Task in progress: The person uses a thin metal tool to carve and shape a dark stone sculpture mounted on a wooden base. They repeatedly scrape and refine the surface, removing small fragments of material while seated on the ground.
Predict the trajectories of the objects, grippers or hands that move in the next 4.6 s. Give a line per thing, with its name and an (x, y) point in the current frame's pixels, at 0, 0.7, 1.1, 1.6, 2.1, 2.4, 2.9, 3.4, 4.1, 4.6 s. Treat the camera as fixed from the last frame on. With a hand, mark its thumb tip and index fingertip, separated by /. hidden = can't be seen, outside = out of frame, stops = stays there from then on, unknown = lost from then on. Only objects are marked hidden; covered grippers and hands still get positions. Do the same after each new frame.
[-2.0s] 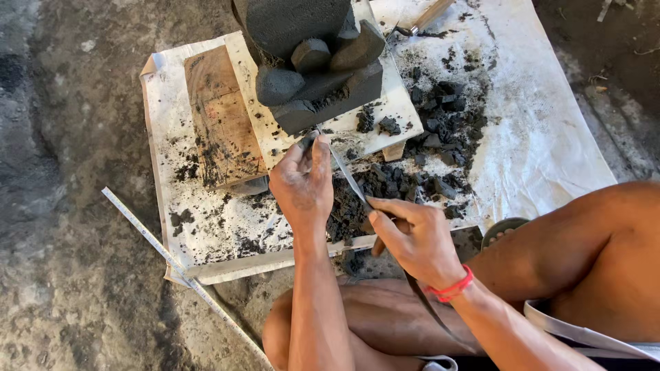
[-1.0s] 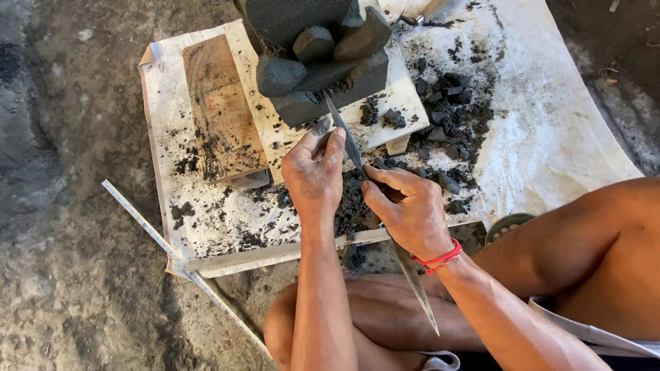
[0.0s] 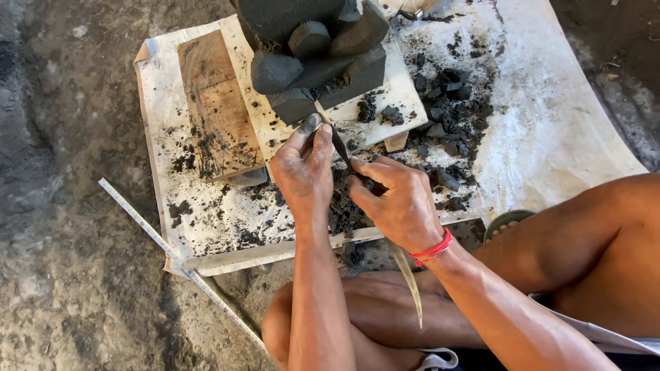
long thin metal carving blade: (375, 204) (401, 202) (402, 200) (404, 199) (420, 242) (522, 131) outside (406, 1) outside outside
left hand: (326, 128)/(326, 123) (355, 124)/(357, 126) (356, 121)/(360, 126) (357, 121)/(360, 129) (371, 132)/(377, 146) (352, 135)/(356, 124) (369, 136)/(321, 87) (365, 136)/(319, 79) (373, 136)/(373, 118) (389, 144)/(390, 138)
right hand: (350, 175)/(348, 170) (387, 172)/(383, 160) (389, 168)/(385, 156) (390, 165)/(382, 156) (408, 231)/(404, 211) (493, 134)/(475, 123) (376, 19)/(389, 17) (373, 19)/(384, 21) (375, 35)/(387, 30) (357, 51)/(383, 43)

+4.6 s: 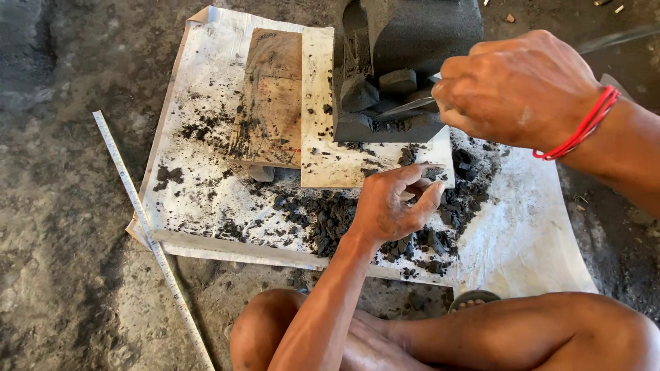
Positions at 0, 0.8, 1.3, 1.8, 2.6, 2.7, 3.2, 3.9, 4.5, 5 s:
long thin metal carving blade: (500, 79) (513, 69) (506, 60) (497, 50) (519, 233) (492, 288) (441, 261) (434, 248) (434, 240) (430, 279)
left hand: (439, 188)/(435, 183) (439, 191)/(426, 198) (442, 193)/(435, 168) (442, 193)/(438, 184) (441, 212)/(453, 205) (429, 188)/(433, 198) (424, 168)/(421, 168) (421, 170)/(414, 174) (419, 167)/(411, 164) (402, 166)/(404, 172)
right hand: (443, 102)/(464, 105) (468, 83)/(498, 96) (476, 88)/(496, 95) (472, 75)/(485, 89) (492, 230)/(481, 207) (453, 267)/(450, 244) (433, 219)/(434, 211) (426, 205)/(428, 198) (421, 201)/(423, 199) (419, 242)/(411, 232)

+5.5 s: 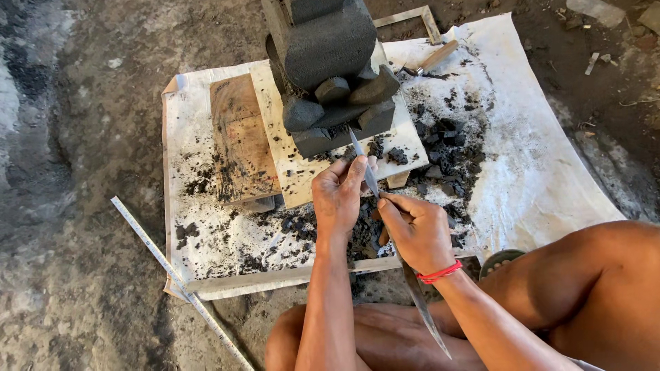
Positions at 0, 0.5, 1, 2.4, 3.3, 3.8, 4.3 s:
long thin metal carving blade: (394, 239) (413, 263) (389, 238) (415, 276) (372, 245) (385, 261) (402, 238)
left hand: (367, 157)/(370, 155) (331, 154)/(342, 157) (358, 160)/(357, 155) (341, 167)/(351, 173) (347, 164)/(342, 161) (358, 170)/(361, 175) (361, 163)/(364, 163)
right hand: (382, 201)/(373, 197) (401, 241)/(391, 234) (377, 199)/(369, 193) (394, 255)/(395, 239) (367, 208)/(353, 205) (377, 232)/(368, 228) (387, 211)/(382, 202)

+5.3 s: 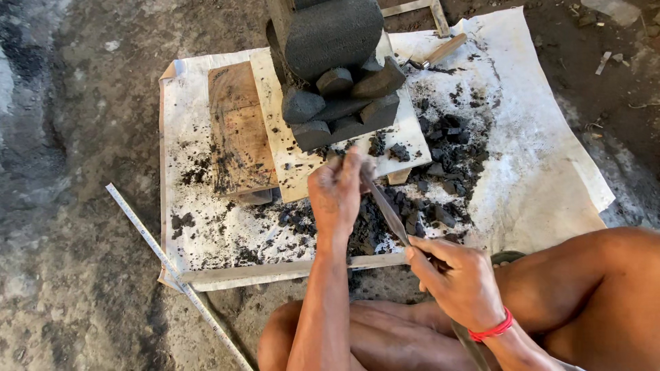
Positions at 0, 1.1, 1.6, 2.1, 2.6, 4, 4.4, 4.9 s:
long thin metal carving blade: (428, 268) (403, 235) (401, 237) (432, 260) (413, 230) (515, 120) (444, 45) (433, 42)
left hand: (356, 156)/(367, 163) (370, 159)/(371, 156) (372, 158)/(372, 162) (355, 154)/(367, 160) (377, 162)/(373, 157) (432, 213)/(434, 236) (442, 228)/(423, 206) (445, 225)/(406, 238)
right hand: (409, 255)/(407, 242) (392, 194)/(382, 191) (395, 194)/(381, 188) (415, 233)/(411, 223) (393, 196)/(394, 185) (465, 114)/(478, 115) (384, 93)/(413, 89) (379, 92)/(403, 88)

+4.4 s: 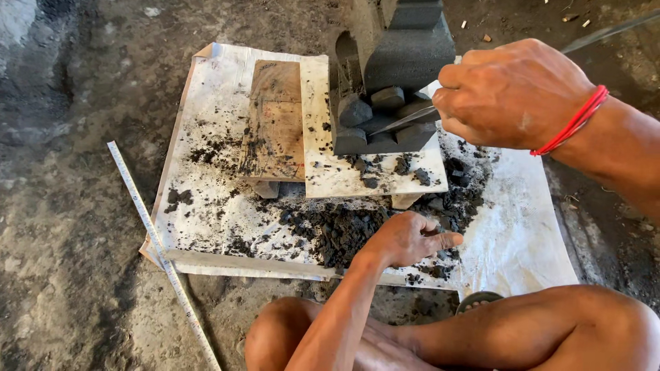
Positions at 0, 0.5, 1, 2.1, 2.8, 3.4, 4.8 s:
long thin metal carving blade: (505, 80) (492, 77) (498, 73) (469, 67) (521, 217) (439, 259) (409, 255)
left hand: (462, 238)/(434, 223) (462, 238)/(420, 246) (463, 238)/(423, 246) (464, 236)/(438, 222) (442, 206)/(456, 197) (414, 177)/(410, 178) (395, 171)/(392, 175)
right hand: (441, 108)/(466, 111) (432, 107)/(453, 110) (436, 103)/(459, 107) (445, 95)/(454, 104) (489, 218)/(481, 200) (424, 218)/(425, 212) (411, 221)/(402, 211)

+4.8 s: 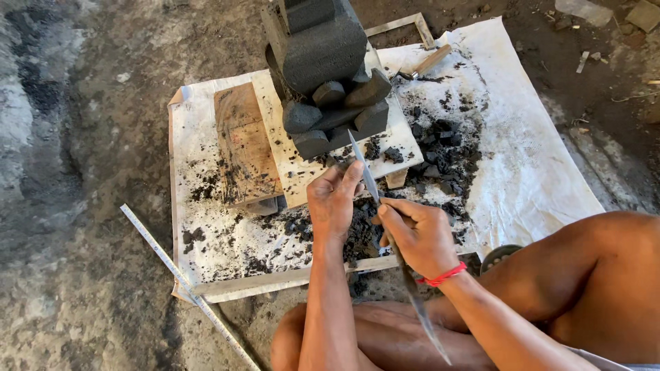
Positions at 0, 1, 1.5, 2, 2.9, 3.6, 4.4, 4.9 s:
long thin metal carving blade: (392, 242) (385, 231) (417, 265) (385, 233) (414, 258) (370, 262) (456, 258) (438, 288)
left hand: (356, 166)/(359, 169) (351, 165)/(350, 161) (329, 162)/(337, 160) (344, 164)/(343, 163) (334, 166)/(335, 164) (281, 181)/(278, 180) (392, 204)/(396, 213) (412, 214)/(406, 231)
right hand: (381, 211)/(374, 202) (372, 197)/(365, 194) (390, 246)/(386, 242) (366, 204)/(363, 196) (386, 235)/(381, 225) (339, 231)/(336, 224) (437, 236)/(440, 223) outside

